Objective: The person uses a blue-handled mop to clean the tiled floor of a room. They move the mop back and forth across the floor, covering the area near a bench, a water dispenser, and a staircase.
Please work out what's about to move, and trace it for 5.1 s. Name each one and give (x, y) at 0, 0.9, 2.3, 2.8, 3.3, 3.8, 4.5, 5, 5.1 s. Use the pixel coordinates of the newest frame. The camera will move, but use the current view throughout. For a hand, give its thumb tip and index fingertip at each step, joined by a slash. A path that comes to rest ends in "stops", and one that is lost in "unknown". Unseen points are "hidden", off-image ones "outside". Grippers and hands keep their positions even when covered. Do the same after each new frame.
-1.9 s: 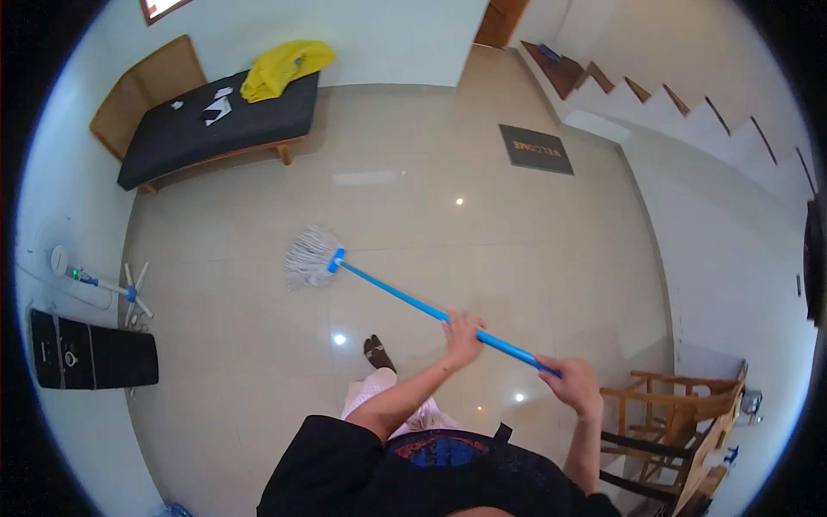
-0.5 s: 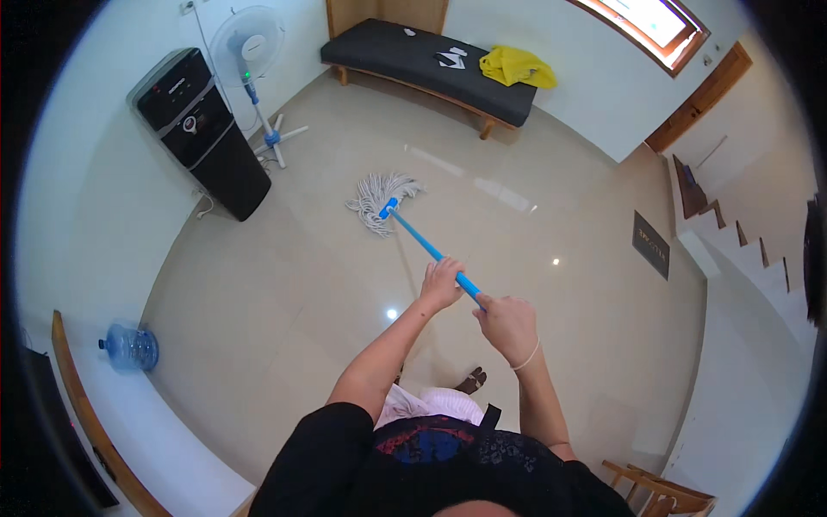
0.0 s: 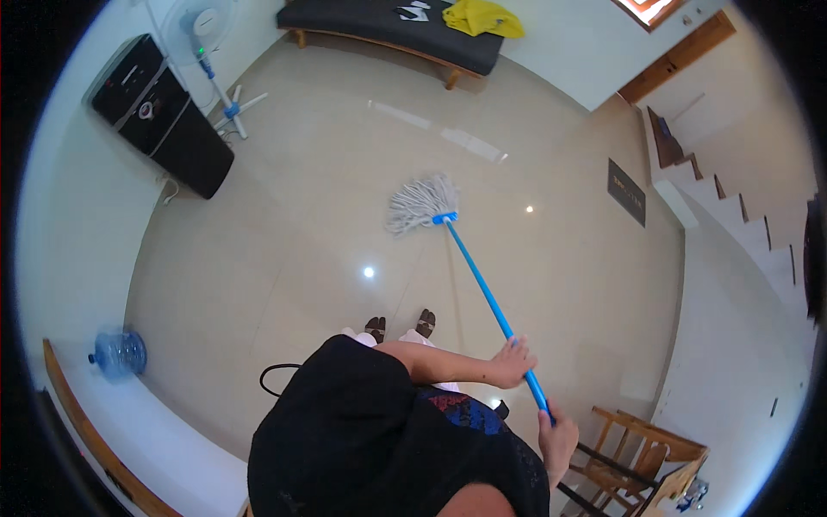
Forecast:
blue-handled string mop: (479, 279) (542, 188) (477, 212) (407, 254) (290, 175) (342, 259) (242, 264) (234, 273) (234, 266)
left hand: (520, 378)/(525, 366) (490, 303)/(494, 272) (502, 305)/(513, 270) (492, 312)/(493, 306) (358, 278)/(340, 257) (435, 291)/(442, 254) (336, 294)/(320, 255) (302, 279)/(277, 241) (299, 273)/(275, 235)
right hand: (540, 414)/(549, 402) (544, 240)/(547, 241) (523, 314)/(529, 299) (535, 339)/(535, 316) (355, 209)/(355, 196) (495, 302)/(486, 277) (329, 290)/(330, 283) (354, 279)/(348, 263) (361, 270)/(359, 254)

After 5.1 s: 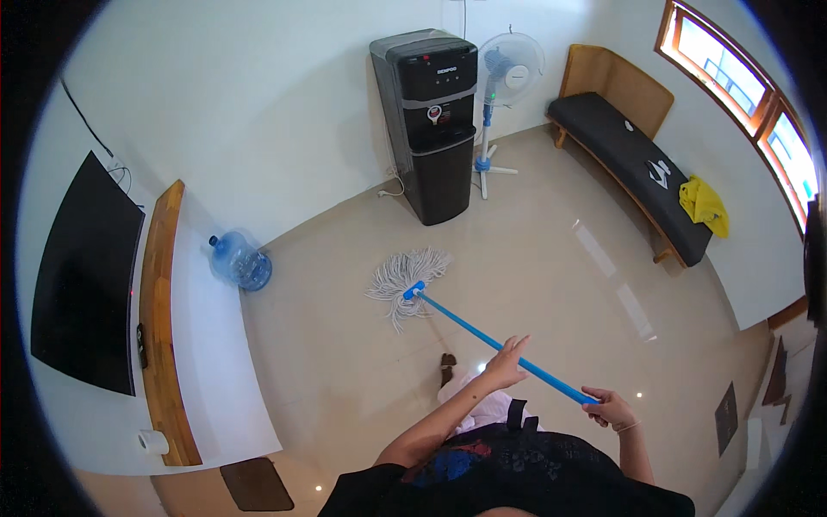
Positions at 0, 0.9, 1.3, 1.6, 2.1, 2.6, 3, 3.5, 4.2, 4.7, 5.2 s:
blue-handled string mop: (473, 330) (388, 244) (421, 309) (373, 300) (305, 372) (523, 414) (544, 413) (352, 448) (461, 502) outside outside
left hand: (524, 374)/(526, 333) (450, 313)/(444, 281) (483, 363)/(487, 356) (430, 343)/(429, 340) (357, 385)/(353, 383) (546, 450)/(547, 449) (556, 442)/(554, 440) (401, 447)/(393, 447) (498, 509)/(493, 505) (450, 512)/(447, 512) outside
right hand: (582, 407)/(580, 391) (461, 305)/(461, 293) (527, 388)/(541, 373) (442, 365)/(451, 348) (379, 387)/(377, 379) (587, 514)/(596, 506) (586, 505)/(590, 509) (461, 454)/(454, 463) outside outside outside

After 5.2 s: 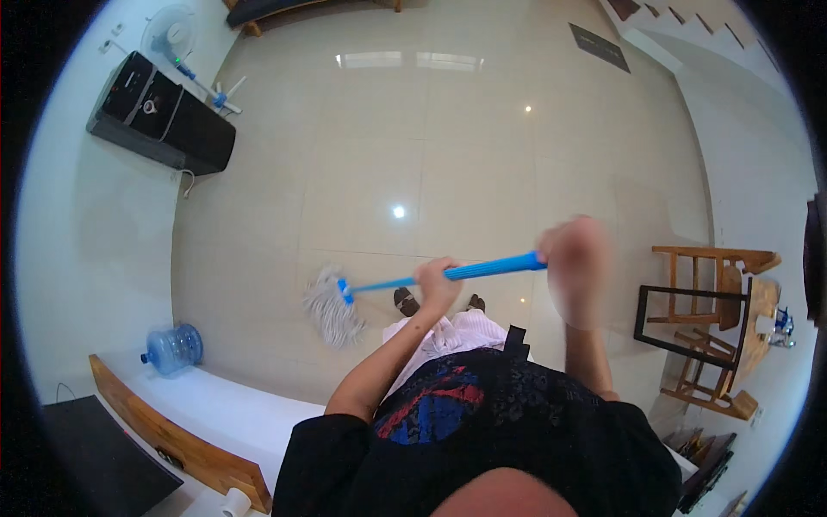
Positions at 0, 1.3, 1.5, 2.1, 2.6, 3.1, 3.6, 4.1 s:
blue-handled string mop: (403, 282) (411, 326) (454, 280) (566, 259) (518, 205) (536, 219) (540, 228) (526, 180)
left hand: (461, 270)/(458, 273) (430, 299)/(424, 305) (482, 262)/(476, 266) (610, 337)/(611, 329) (555, 287)/(553, 284) (596, 300)/(590, 297) (591, 317)/(588, 313) (580, 269)/(576, 265)
right hand: (581, 227)/(576, 258) (504, 268)/(516, 289) (595, 257)/(598, 283) (656, 349)/(651, 351) (568, 305)/(569, 288) (616, 319)/(615, 303) (611, 335)/(615, 319) (596, 286)/(600, 275)

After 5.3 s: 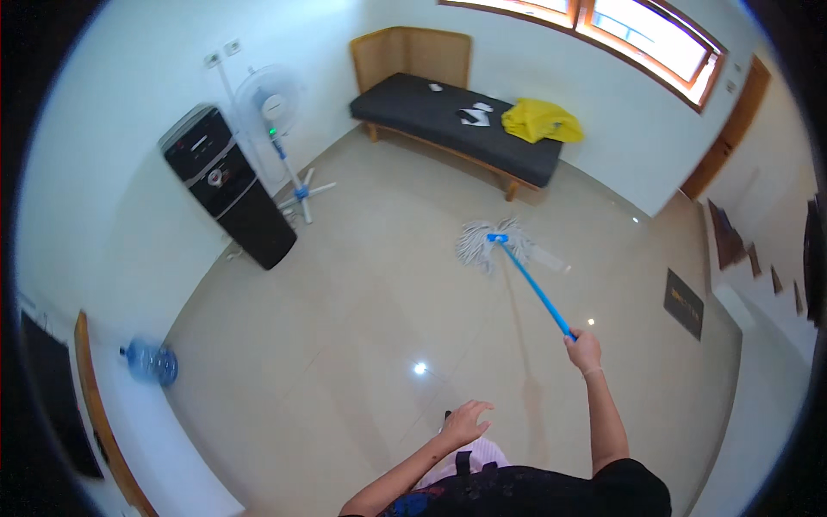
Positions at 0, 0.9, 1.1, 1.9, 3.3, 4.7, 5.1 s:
blue-handled string mop: (530, 280) (389, 428) (342, 445) (255, 407) (188, 382) (190, 398) (176, 423)
left hand: (488, 423)/(490, 409) (457, 465)/(461, 451) (426, 474)/(429, 462) (325, 454)/(326, 431) (225, 406)/(218, 389) (239, 408)/(237, 401) (220, 425)/(220, 423)
right hand: (566, 339)/(569, 331) (533, 506)/(533, 482) (482, 501)/(480, 483) (334, 468)/(344, 448) (236, 415)/(243, 405) (187, 439)/(186, 422) (165, 447)/(164, 432)

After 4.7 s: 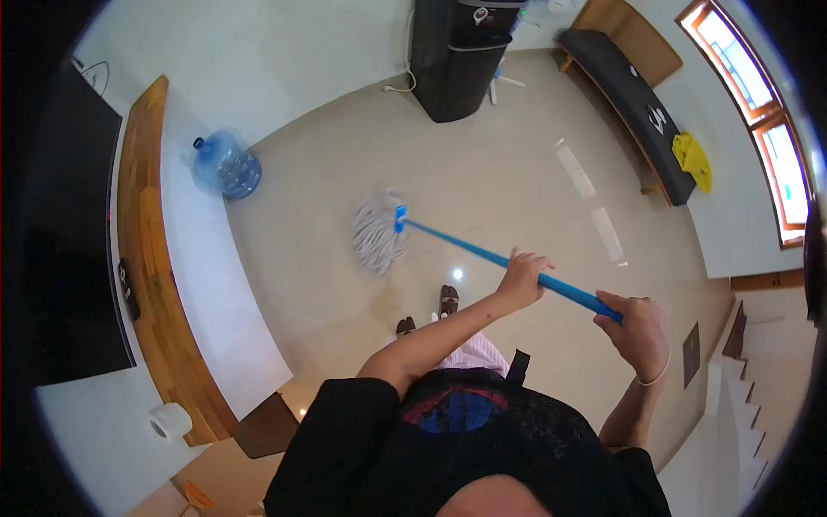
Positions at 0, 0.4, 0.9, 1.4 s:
blue-handled string mop: (469, 247) (447, 281) (379, 354) (542, 412)
left hand: (535, 278)/(541, 271) (514, 294)/(511, 292) (437, 353)/(435, 352) (536, 443)/(538, 443)
right hand: (592, 319)/(594, 297) (577, 335)/(571, 311) (487, 382)/(484, 369) (548, 499)/(554, 492)

